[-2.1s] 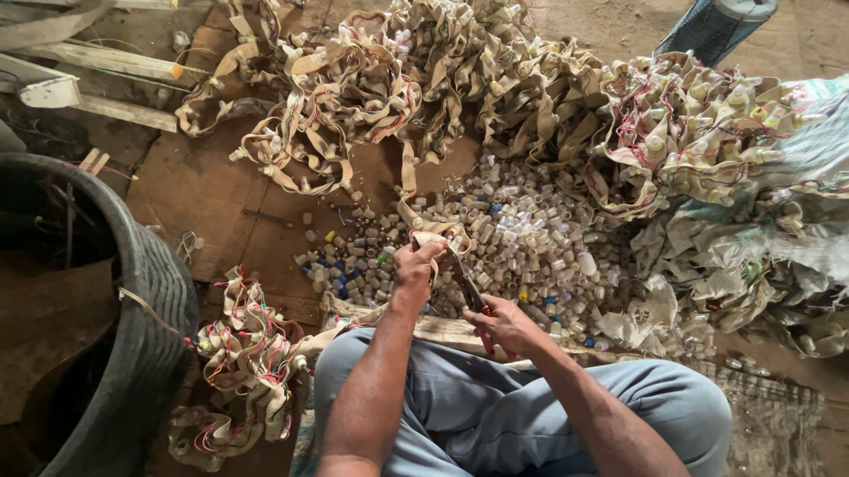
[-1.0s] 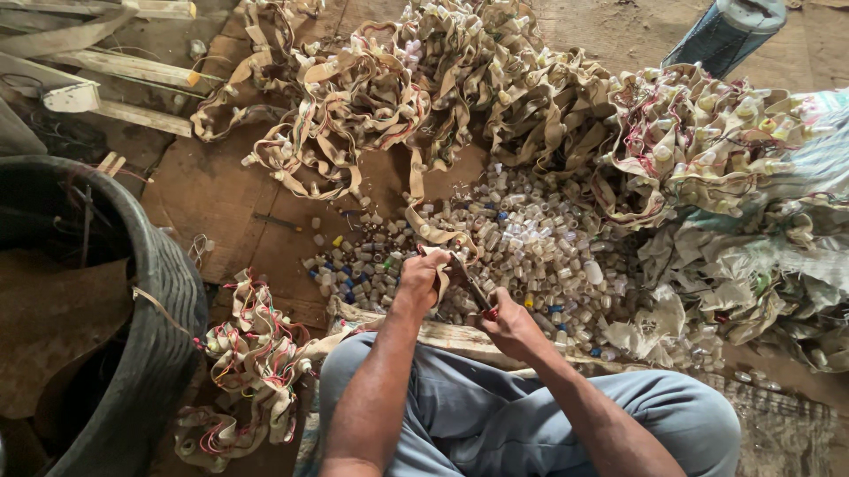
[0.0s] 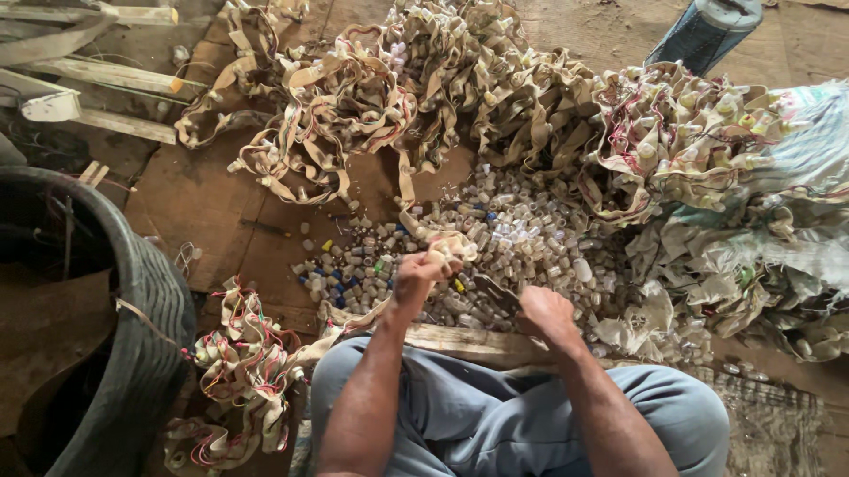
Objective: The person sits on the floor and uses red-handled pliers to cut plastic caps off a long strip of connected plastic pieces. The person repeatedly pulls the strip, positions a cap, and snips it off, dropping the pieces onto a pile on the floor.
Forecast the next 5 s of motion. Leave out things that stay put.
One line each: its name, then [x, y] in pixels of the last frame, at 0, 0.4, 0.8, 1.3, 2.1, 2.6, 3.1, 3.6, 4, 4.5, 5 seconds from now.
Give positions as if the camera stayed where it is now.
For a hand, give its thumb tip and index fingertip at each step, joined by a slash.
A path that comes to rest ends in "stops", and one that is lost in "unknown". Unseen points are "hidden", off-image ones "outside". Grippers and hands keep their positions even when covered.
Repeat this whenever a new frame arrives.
red-handled pliers: [508, 301] [550, 313] stops
long beige strip with caps and wires: [450, 249] [464, 257] [465, 257] [462, 256] [467, 268] [465, 264] [462, 259] [455, 255] [455, 256] [455, 254] [436, 246]
left hand: [436, 269]/[451, 272] [460, 272]/[468, 293] [464, 266]/[472, 274] [463, 264]/[470, 271] [485, 318]/[479, 318] [468, 266]/[470, 275] [467, 269]/[470, 274] [462, 264]/[464, 267] [467, 265]/[461, 264] [466, 265]/[444, 255] [467, 269]/[464, 264]
right hand: [523, 315]/[530, 310] [478, 272]/[470, 283] [476, 281]/[472, 273] [485, 281]/[477, 267] [482, 277]/[482, 277] [481, 272]/[477, 279] [479, 279]/[477, 283] [502, 274]/[492, 266] [478, 275]/[473, 272] [489, 268]/[486, 266] [497, 273]/[503, 258]

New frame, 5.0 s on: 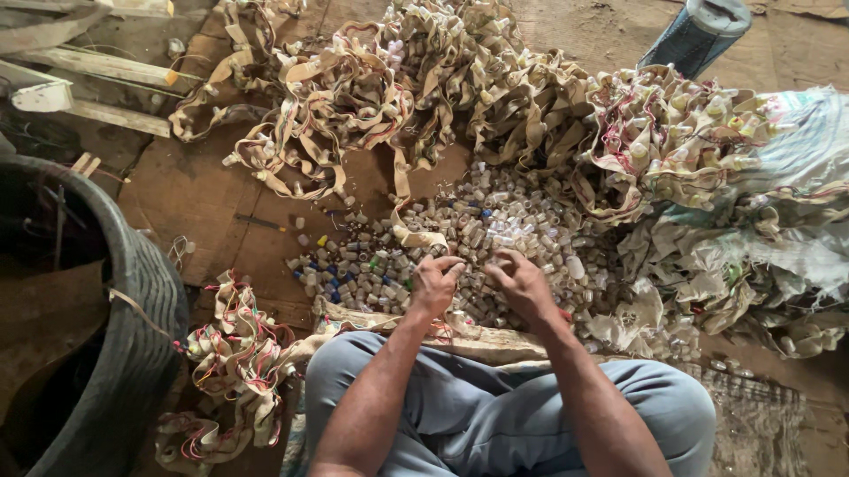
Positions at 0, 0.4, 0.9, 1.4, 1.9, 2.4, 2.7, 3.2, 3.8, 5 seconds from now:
red-handled pliers: [561, 315] [503, 293] [477, 282] [471, 285] [471, 285] [471, 286] [485, 294] [492, 324] [492, 324] [481, 295]
long beige strip with caps and wires: [431, 242] [420, 237] [403, 231] [405, 229] [406, 230] [410, 227] [411, 231] [415, 234] [451, 248] [428, 235]
left hand: [462, 265]/[459, 261] [450, 254]/[450, 252] [432, 242]/[428, 239] [439, 247]/[435, 242] [440, 250]/[437, 245] [431, 255]/[438, 253] [439, 248]/[436, 242] [438, 241]/[439, 238] [467, 268]/[447, 233] [439, 251]/[422, 226]
right hand: [492, 270]/[498, 256] [520, 315]/[530, 313] [482, 300]/[487, 305] [471, 304]/[483, 304] [469, 307]/[479, 307] [479, 306]/[488, 304] [470, 288]/[482, 313] [466, 285]/[469, 275] [476, 274]/[471, 273] [477, 307]/[483, 305]

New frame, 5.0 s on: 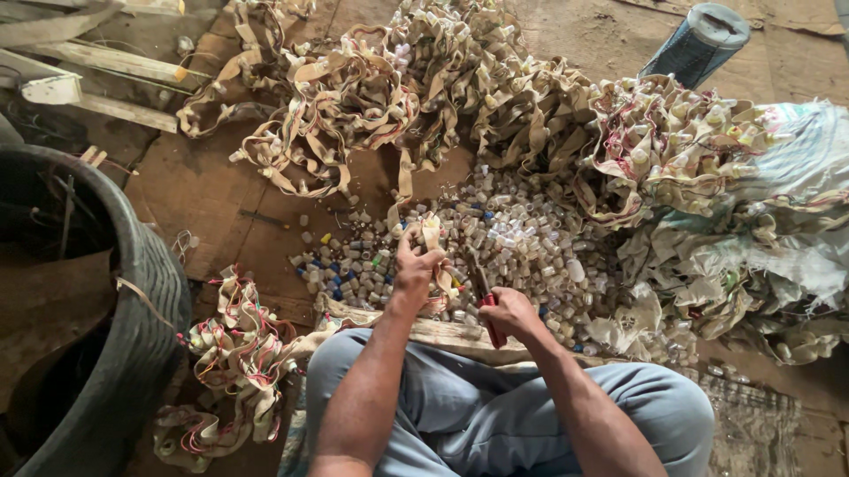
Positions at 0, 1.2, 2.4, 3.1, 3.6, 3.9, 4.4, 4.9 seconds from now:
red-handled pliers: [484, 295] [471, 293] [463, 289] [485, 292] [492, 316] stops
long beige strip with caps and wires: [431, 236] [424, 232] [421, 232] [436, 242] [462, 264] [470, 264] [467, 251] [455, 252]
left hand: [442, 252]/[426, 227] [431, 249]/[414, 230] [430, 243]/[417, 230] [427, 264]/[436, 239] [451, 307]/[470, 287] [450, 327]/[478, 310] [431, 274]/[415, 256] [467, 265]/[471, 268]
right hand: [479, 309]/[485, 306] [490, 317]/[491, 307] [471, 313]/[476, 298] [480, 303]/[487, 305] [485, 263]/[488, 253] [480, 260]/[475, 261] [491, 258]/[482, 261] [480, 262]/[471, 267]

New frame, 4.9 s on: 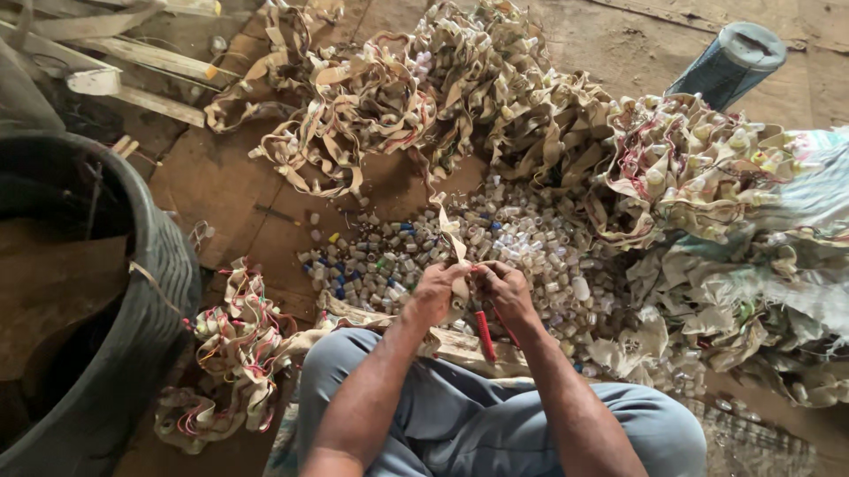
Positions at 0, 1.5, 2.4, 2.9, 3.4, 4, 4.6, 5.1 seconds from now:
red-handled pliers: [484, 325] [470, 296] [472, 290] [481, 308] [493, 316] stops
long beige strip with caps and wires: [458, 254] [428, 240] [431, 240] [452, 245] [481, 252] stops
left hand: [469, 267]/[472, 271] [444, 251]/[444, 251] [445, 255]/[437, 256] [456, 269]/[464, 270] [480, 306]/[478, 283] [482, 276]/[488, 268] stops
right hand: [482, 266]/[473, 270] [466, 320]/[469, 325] [460, 302]/[471, 320] [479, 301]/[487, 300] [494, 266]/[489, 268] [493, 269]/[489, 268] [500, 277]/[489, 261] [507, 271]/[505, 263]

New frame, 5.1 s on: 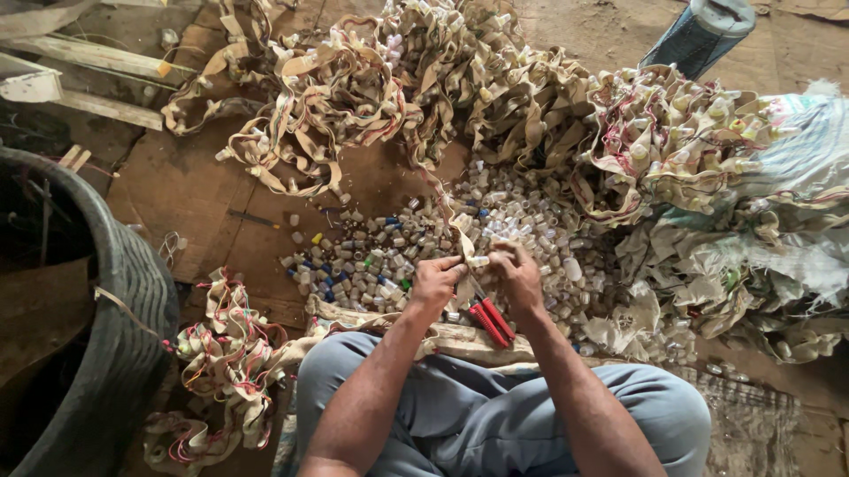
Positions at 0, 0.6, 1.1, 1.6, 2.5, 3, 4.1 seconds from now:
red-handled pliers: [484, 310] [484, 310] [484, 310] [478, 302] [463, 292] [463, 288] [479, 308]
long beige strip with caps and wires: [467, 249] [466, 249] [452, 246] [423, 239] [413, 231] [419, 229] [458, 256]
left hand: [466, 267]/[471, 261] [466, 262]/[470, 258] [462, 253]/[462, 253] [442, 242]/[433, 243] [428, 238]/[418, 233] [434, 241]/[425, 234] [464, 291]/[467, 285]
right hand: [496, 263]/[493, 255] [475, 262]/[471, 260] [485, 258]/[479, 261] [481, 315]/[492, 304] [461, 313]/[469, 309] [456, 304]/[464, 301] [481, 264]/[473, 263]

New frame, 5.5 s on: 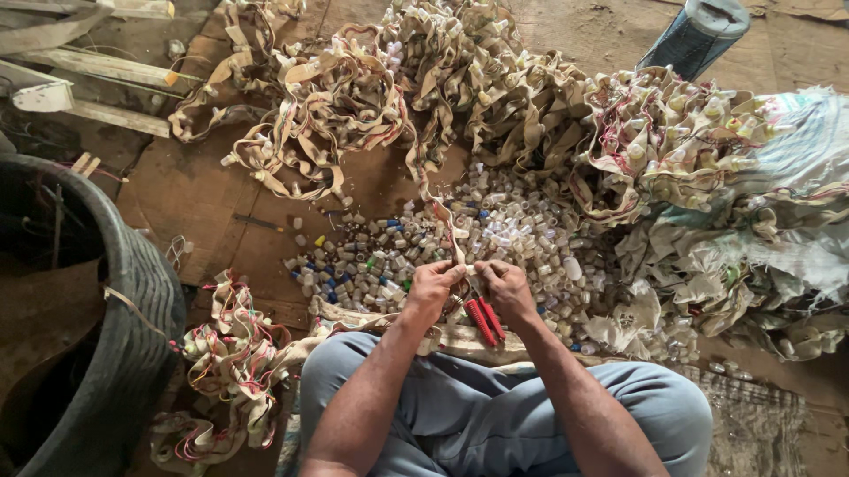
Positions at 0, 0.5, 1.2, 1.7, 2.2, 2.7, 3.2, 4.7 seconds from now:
red-handled pliers: [479, 309] [479, 309] [479, 309] [470, 310] [471, 289] [457, 295] [458, 285] [498, 334]
long beige strip with caps and wires: [458, 254] [455, 251] [452, 250] [425, 244] [405, 233] [409, 238] [417, 238] [453, 262]
left hand: [461, 265]/[466, 263] [460, 262]/[464, 260] [463, 261]/[462, 261] [433, 247]/[433, 248] [416, 239]/[415, 241] [425, 248]/[425, 249] [428, 252]/[430, 254] [458, 270]/[467, 281]
right hand: [474, 261]/[472, 273] [495, 270]/[490, 253] [484, 255]/[480, 273] [469, 320]/[488, 302] [474, 311]/[473, 303] [455, 314]/[462, 312] [453, 302]/[461, 313] [470, 275]/[467, 273]

